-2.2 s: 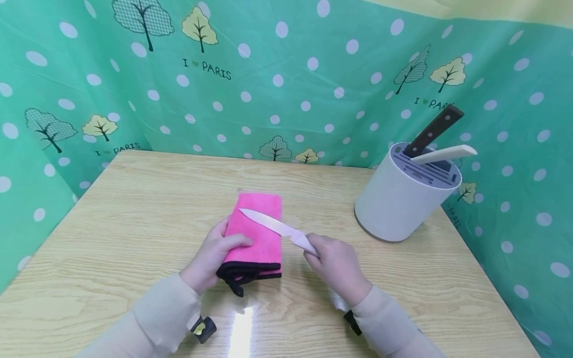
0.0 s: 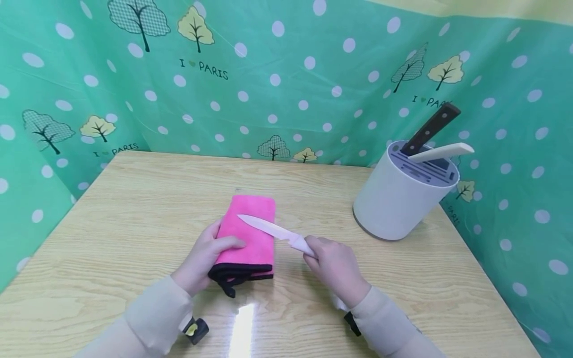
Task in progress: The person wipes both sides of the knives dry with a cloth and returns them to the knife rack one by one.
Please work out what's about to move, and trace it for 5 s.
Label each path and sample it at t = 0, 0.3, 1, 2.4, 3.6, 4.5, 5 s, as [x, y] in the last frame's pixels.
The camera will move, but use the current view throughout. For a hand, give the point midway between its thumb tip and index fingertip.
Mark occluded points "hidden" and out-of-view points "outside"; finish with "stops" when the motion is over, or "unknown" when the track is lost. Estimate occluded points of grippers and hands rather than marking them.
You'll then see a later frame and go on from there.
pink cloth with black trim: [247, 238] [242, 232] [247, 236] [256, 237] [257, 224] [266, 226] [268, 229]
pale pink knife: [286, 236] [289, 233] [283, 232] [272, 228] [288, 218] stops
left hand: [239, 232] [232, 225] [239, 231] [249, 231] [246, 219] [262, 224] [266, 226]
right hand: [307, 256] [309, 255] [304, 253] [281, 252] [279, 226] stops

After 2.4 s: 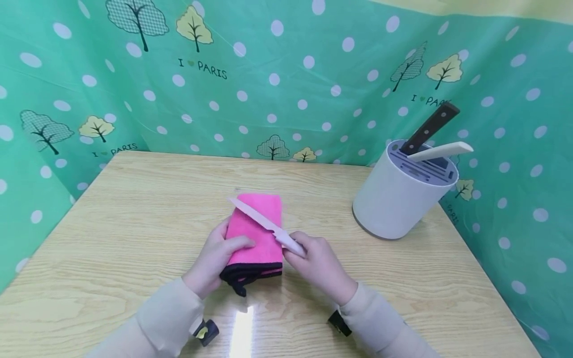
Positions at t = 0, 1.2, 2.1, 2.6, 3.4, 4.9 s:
pink cloth with black trim: [256, 237] [257, 224] [266, 226] [268, 229] [271, 234] [275, 241]
pale pink knife: [272, 228] [287, 218] [281, 217] [284, 216] [288, 207] [292, 200]
left hand: [249, 231] [246, 219] [261, 224] [266, 225] [267, 231] [269, 236]
right hand: [281, 252] [279, 226] [275, 229] [278, 228] [283, 219] [286, 208]

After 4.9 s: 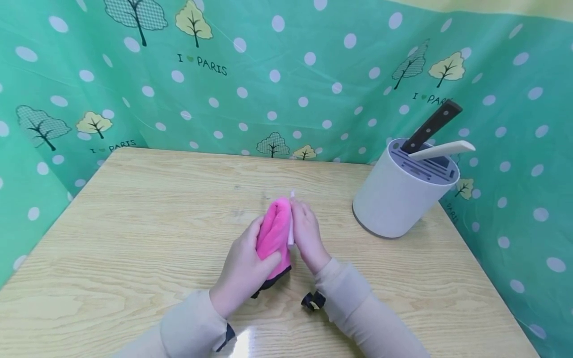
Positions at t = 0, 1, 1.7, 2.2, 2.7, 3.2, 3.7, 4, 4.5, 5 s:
pink cloth with black trim: [275, 240] [267, 224] [273, 232] [277, 242] [282, 249] [282, 252] [281, 252] [281, 251] [275, 244] [266, 227]
pale pink knife: [293, 198] [284, 208] [290, 201] [295, 198] [297, 194] [299, 193] [302, 193] [303, 192] [299, 193] [296, 195]
left hand: [269, 235] [262, 220] [267, 230] [272, 237] [278, 246] [277, 246] [275, 244] [274, 244] [268, 238] [258, 221]
right hand: [286, 206] [277, 218] [284, 214] [289, 208] [292, 206] [295, 205] [293, 204] [293, 204] [296, 204] [292, 205]

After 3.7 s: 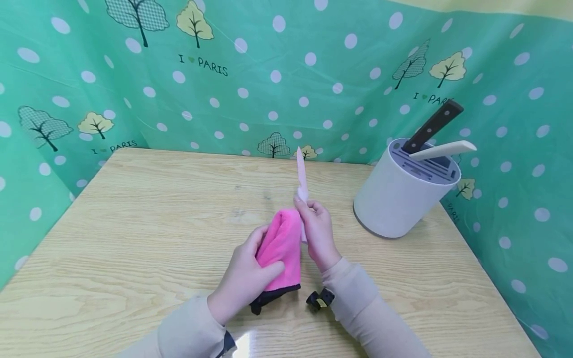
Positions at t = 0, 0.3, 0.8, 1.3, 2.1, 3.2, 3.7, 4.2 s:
pink cloth with black trim: [282, 252] [282, 251] [276, 244] [267, 227] [266, 213] [269, 218] [275, 222] [283, 226]
pale pink knife: [303, 193] [304, 192] [300, 193] [297, 195] [287, 197] [288, 201] [296, 198] [299, 193]
left hand: [276, 244] [275, 244] [269, 238] [259, 221] [262, 206] [266, 211] [272, 220] [280, 232]
right hand: [294, 204] [294, 204] [297, 204] [293, 205] [282, 208] [281, 211] [289, 205] [296, 201]

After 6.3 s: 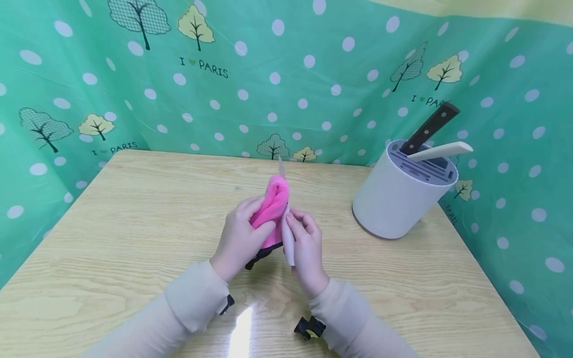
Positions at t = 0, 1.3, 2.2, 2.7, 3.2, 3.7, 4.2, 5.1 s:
pink cloth with black trim: [271, 213] [292, 243] [278, 247] [265, 242] [254, 245] [247, 246] [241, 246] [234, 247]
pale pink knife: [286, 209] [309, 194] [322, 188] [339, 177] [369, 168] [393, 170] [435, 166] [492, 160]
left hand: [267, 208] [289, 247] [270, 238] [257, 229] [252, 223] [242, 220] [233, 221] [225, 223]
right hand: [283, 213] [307, 197] [322, 192] [341, 185] [376, 175] [405, 174] [452, 169] [526, 148]

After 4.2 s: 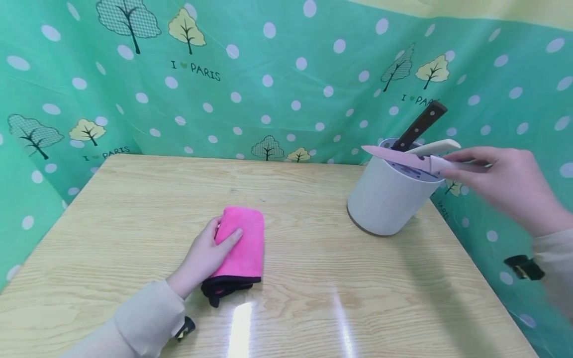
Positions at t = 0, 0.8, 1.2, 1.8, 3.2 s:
pale pink knife: [426, 163] [480, 156] [489, 151] [472, 151] hidden
left hand: [229, 224] [222, 226] [220, 225] [217, 225] unknown
right hand: [442, 166] [512, 144] [518, 143] [495, 145] unknown

